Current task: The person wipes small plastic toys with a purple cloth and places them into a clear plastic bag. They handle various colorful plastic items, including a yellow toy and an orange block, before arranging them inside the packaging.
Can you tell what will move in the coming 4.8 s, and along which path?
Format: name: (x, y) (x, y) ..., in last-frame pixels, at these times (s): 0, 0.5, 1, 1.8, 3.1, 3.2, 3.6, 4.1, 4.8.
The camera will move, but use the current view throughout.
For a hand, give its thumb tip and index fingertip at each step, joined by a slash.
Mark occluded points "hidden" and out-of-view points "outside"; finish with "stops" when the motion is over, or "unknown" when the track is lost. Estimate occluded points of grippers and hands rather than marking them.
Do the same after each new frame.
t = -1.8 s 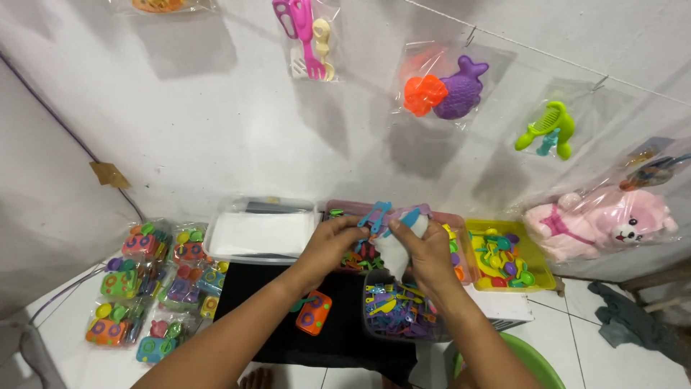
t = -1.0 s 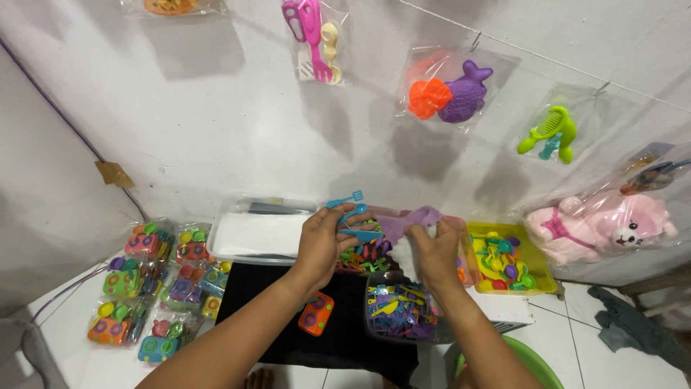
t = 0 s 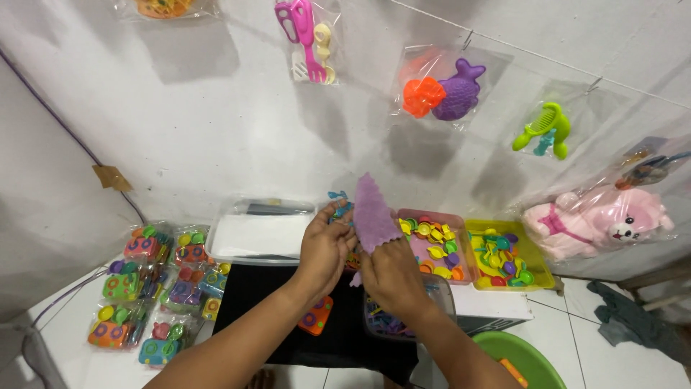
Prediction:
purple cloth: (373, 218) (356, 220) (404, 213) (373, 212) (365, 216) (370, 213) (376, 209) (360, 224) (359, 215)
blue toy utensils: (342, 209) (326, 211) (350, 227) (352, 225) (343, 229) (343, 219) (348, 220) (336, 206) (331, 222)
left hand: (350, 223)/(347, 199) (331, 207)/(341, 210) (347, 220)/(357, 217) (353, 206)/(371, 215) (344, 219)/(355, 216) (355, 224)/(364, 213) (358, 230)/(366, 212) (344, 219)/(355, 211) (321, 201)/(339, 198)
right hand: (362, 246)/(369, 269) (362, 249)/(362, 276) (419, 213)/(420, 232) (362, 236)/(368, 262) (360, 246)/(354, 238) (365, 239)/(360, 234) (372, 239)/(373, 247) (349, 253)/(359, 275) (364, 244)/(360, 224)

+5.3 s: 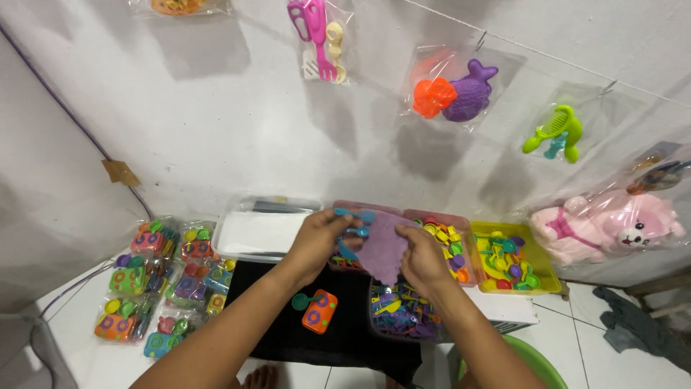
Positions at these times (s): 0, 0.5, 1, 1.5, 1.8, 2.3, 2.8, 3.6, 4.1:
purple cloth: (383, 245) (390, 241) (454, 223) (494, 218) (508, 222) (521, 220) (521, 201) (390, 191) (371, 218)
blue toy utensils: (352, 229) (335, 247) (308, 302) stops
yellow toy cup: hidden hidden hidden hidden hidden hidden hidden (377, 200) (342, 221)
left hand: (351, 215)/(358, 212) (343, 234)/(342, 238) (319, 294)/(320, 289) (362, 268)/(354, 268) (404, 253)/(401, 250) (412, 233)/(410, 230) (437, 215)/(437, 206) (386, 203)/(379, 192) (340, 204)/(336, 234)
right hand: (389, 220)/(395, 231) (412, 220)/(406, 225) (500, 215)/(487, 205) (535, 211)/(525, 208) (543, 214)/(534, 213) (557, 212)/(549, 213) (551, 188)/(550, 197) (404, 201)/(388, 228) (360, 240)/(352, 248)

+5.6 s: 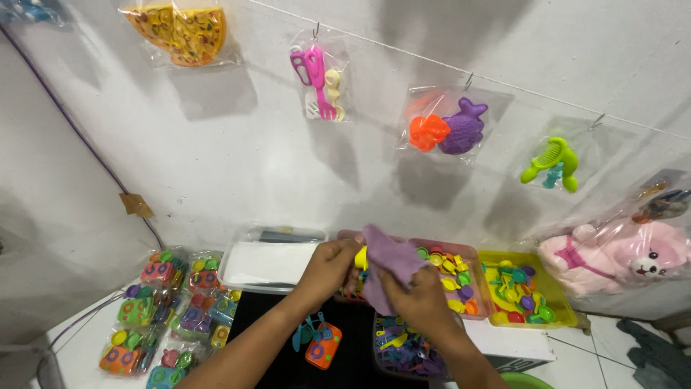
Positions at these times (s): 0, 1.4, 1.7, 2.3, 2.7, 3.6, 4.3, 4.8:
purple cloth: (390, 263) (400, 268) (383, 270) (391, 300) (388, 290) (388, 257) (389, 257) (401, 268)
yellow toy cup: (362, 258) (353, 240) (362, 258) (379, 263) (379, 245) (370, 244) (380, 252) (387, 256)
left hand: (362, 238)/(353, 265) (348, 229)/(362, 235) (365, 241)/(364, 260) (377, 273)/(388, 253) (369, 262)/(380, 255) (377, 253)/(378, 268) (379, 257)/(385, 255) (391, 275)/(396, 266)
right hand: (380, 273)/(372, 267) (402, 264)/(399, 273) (377, 287)/(389, 297) (396, 278)/(392, 272) (399, 267)/(388, 260) (386, 275)/(390, 279) (392, 268)/(396, 255) (400, 263)/(403, 246)

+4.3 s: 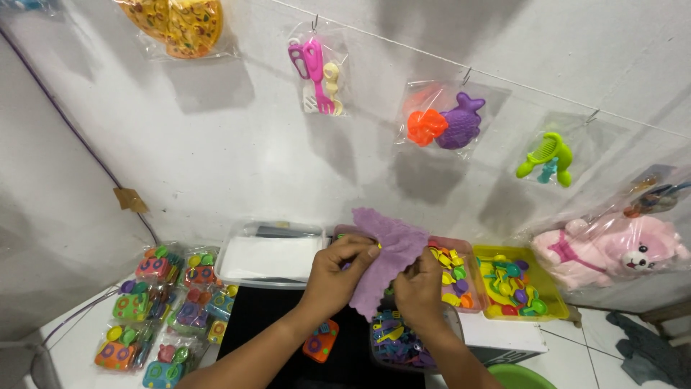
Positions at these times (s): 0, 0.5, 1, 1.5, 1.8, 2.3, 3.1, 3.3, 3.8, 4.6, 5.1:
purple cloth: (387, 252) (399, 263) (397, 273) (397, 267) (403, 249) (398, 253) (420, 243) (402, 247) stops
yellow toy cup: (378, 246) (386, 251) (380, 262) (383, 257) (384, 254) (385, 262) (380, 248) (387, 250) (389, 248) (395, 258) (373, 255)
left hand: (377, 252)/(383, 250) (390, 269)/(394, 260) (384, 281)/(388, 275) (380, 269)/(381, 267) (386, 266)/(390, 261) (382, 275)/(387, 272) (378, 262)/(383, 252) (376, 268)/(388, 254) (372, 270)/(388, 258) (386, 268)/(390, 259) (365, 247)/(375, 244)
right hand: (389, 263)/(393, 250) (397, 258)/(401, 241) (396, 255)/(396, 239) (404, 249)/(402, 234) (400, 253)/(397, 239) (398, 251)/(385, 236) (409, 248)/(409, 242) (394, 255)/(391, 249) (391, 258)/(396, 247) (397, 251)/(399, 245) (382, 262)/(386, 245)

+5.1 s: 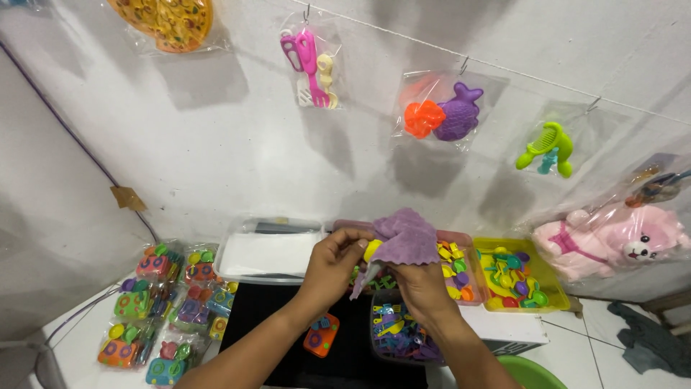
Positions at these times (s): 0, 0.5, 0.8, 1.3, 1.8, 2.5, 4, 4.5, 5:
purple cloth: (404, 240) (403, 249) (385, 259) (394, 263) (367, 280) (362, 269) (459, 242) (443, 236) (457, 240)
yellow toy cup: (373, 250) (375, 241) (373, 240) (370, 238) (364, 239) (362, 237) hidden hidden hidden
left hand: (365, 242)/(375, 239) (374, 242)/(376, 228) (368, 244)/(374, 236) (372, 246)/(371, 225) (361, 229)/(350, 258) (362, 241)/(365, 229) (318, 297)/(319, 294) (362, 280)/(362, 274) (369, 282)/(364, 275)
right hand: (382, 257)/(386, 240) (379, 262)/(387, 237) (372, 262)/(377, 235) (375, 267)/(375, 237) (388, 285)/(369, 241) (354, 276)/(353, 267) (435, 259)/(427, 255) (417, 250)/(409, 246) (432, 257)/(423, 252)

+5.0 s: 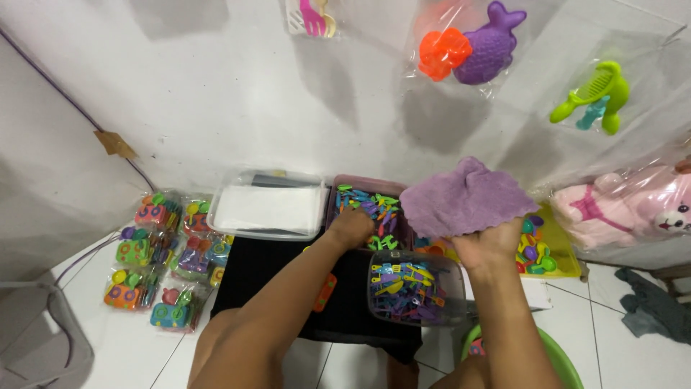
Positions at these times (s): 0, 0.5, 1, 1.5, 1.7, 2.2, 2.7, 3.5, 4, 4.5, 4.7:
purple cloth: (466, 201) (465, 198) (464, 199) (473, 204) (476, 204) (478, 205) (475, 205) (449, 197) (352, 199) (332, 207) (339, 217)
small green toy pieces: hidden hidden hidden hidden hidden hidden (388, 206) (344, 189) hidden hidden hidden
left hand: (370, 240)/(365, 231) (363, 213)/(368, 197) (360, 234)/(362, 232) (376, 242)/(375, 231) (384, 240)/(383, 229) (391, 238)/(389, 238) (387, 214)/(391, 204) (351, 173)/(360, 175) (338, 154)/(361, 180) (319, 163)/(358, 164) (331, 157)/(365, 169)
right hand: (437, 219)/(428, 213) (435, 215)/(426, 209) (434, 219)/(425, 210) (444, 228)/(434, 218) (445, 226)/(436, 216) (450, 229)/(440, 217) (448, 225)/(438, 212) (424, 216)/(413, 200) (345, 227)/(339, 200) (339, 231)/(326, 199) (351, 222)/(331, 195)

